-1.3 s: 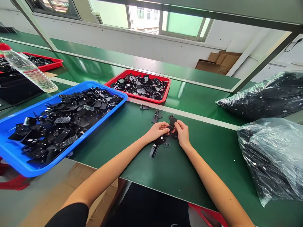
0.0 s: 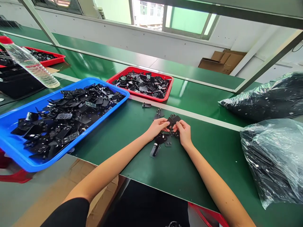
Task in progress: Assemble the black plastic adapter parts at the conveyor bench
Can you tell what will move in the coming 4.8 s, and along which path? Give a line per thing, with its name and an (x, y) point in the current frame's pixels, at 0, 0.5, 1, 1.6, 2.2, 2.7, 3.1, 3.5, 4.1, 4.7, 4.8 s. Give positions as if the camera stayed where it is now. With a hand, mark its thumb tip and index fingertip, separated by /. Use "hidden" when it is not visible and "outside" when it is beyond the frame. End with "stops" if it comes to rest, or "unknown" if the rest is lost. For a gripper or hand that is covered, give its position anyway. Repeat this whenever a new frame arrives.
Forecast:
left hand: (172, 123)/(170, 125) (171, 123)/(170, 125) (172, 124)/(171, 125) (173, 126)/(171, 126) (173, 127)/(172, 127) (173, 127)/(172, 128) (173, 126)/(171, 127) (173, 126)/(172, 127) (173, 127)/(171, 127) stops

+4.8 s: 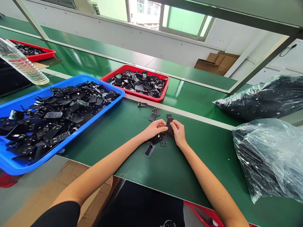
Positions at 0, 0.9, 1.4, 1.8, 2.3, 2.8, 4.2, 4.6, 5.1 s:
black plastic adapter plate with prongs: hidden (164, 127) (164, 126) (164, 126) (165, 127) (164, 126) (159, 121) stops
left hand: (169, 128)/(165, 128) (170, 131)/(167, 129) (169, 130)/(167, 129) (169, 129)/(167, 128) (169, 131)/(163, 131) (169, 131)/(166, 130) (165, 120)/(164, 125) (158, 116)/(165, 121) (157, 118)/(163, 120)

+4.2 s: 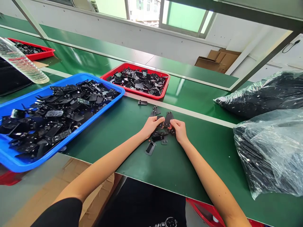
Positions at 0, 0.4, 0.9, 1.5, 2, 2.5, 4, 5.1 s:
black plastic adapter plate with prongs: (160, 119) (159, 120) (159, 119) (154, 117) (163, 115) (209, 102) hidden (191, 92)
left hand: (165, 118)/(164, 123) (158, 113)/(165, 119) (157, 116)/(163, 118) (150, 113)/(159, 115) (155, 105)/(170, 110) (197, 83)/(228, 95) (147, 95)/(147, 92) (197, 93)/(207, 77)
right hand: (171, 120)/(170, 128) (172, 119)/(170, 126) (172, 119)/(169, 125) (143, 75)/(143, 80) (162, 121)/(159, 107) (195, 117)/(209, 84) (199, 112)/(194, 105) unknown

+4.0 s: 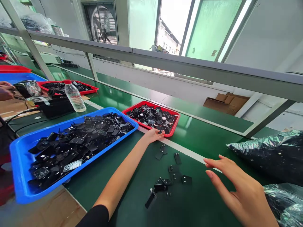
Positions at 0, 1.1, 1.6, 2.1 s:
black plastic adapter plate with prongs: hidden (203, 148) (201, 145) (203, 155)
left hand: (160, 132)/(160, 129) (209, 150)/(218, 137) (202, 148)/(203, 151) (203, 150)/(205, 168)

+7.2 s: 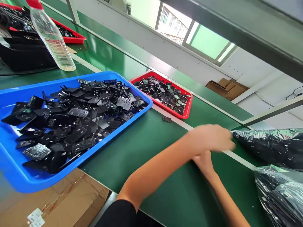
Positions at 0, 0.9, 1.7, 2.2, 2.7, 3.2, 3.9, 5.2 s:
bunch of black adapter parts: hidden (224, 147) (248, 147) (222, 140) (227, 145) (212, 142) (214, 140) (225, 150)
black plastic adapter plate with prongs: hidden hidden hidden hidden hidden (251, 136) (251, 137) outside
left hand: (208, 136)/(206, 136) (166, 114)/(167, 111) (219, 136)/(224, 139) unknown
right hand: (188, 149)/(192, 143) (238, 130)/(227, 144) (267, 134)/(252, 135) (223, 134)/(229, 129) (253, 138)/(247, 128) (259, 134)/(249, 130) (253, 136)/(253, 132) outside

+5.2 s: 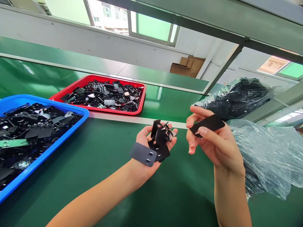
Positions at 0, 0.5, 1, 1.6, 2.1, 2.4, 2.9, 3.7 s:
bunch of black adapter parts: (156, 143) (157, 143) (170, 157) (165, 152) (163, 147) (162, 147) (164, 149) (153, 142)
black plastic adapter plate with prongs: (207, 125) (216, 123) (198, 131) (195, 127) (197, 130) (197, 132) (196, 128) (193, 130)
left hand: (157, 127)/(163, 124) (159, 128)/(165, 125) (172, 141)/(179, 142) (168, 138)/(175, 137) (166, 133)/(171, 132) (166, 133)/(172, 132) (167, 134)/(174, 133) (156, 125)/(164, 123)
right hand: (202, 128)/(194, 111) (224, 111)/(208, 119) (202, 117)/(190, 121) (200, 116)/(194, 121) (196, 115)/(196, 111) (194, 119)/(193, 112) (183, 125)/(179, 117) (182, 118)/(183, 125)

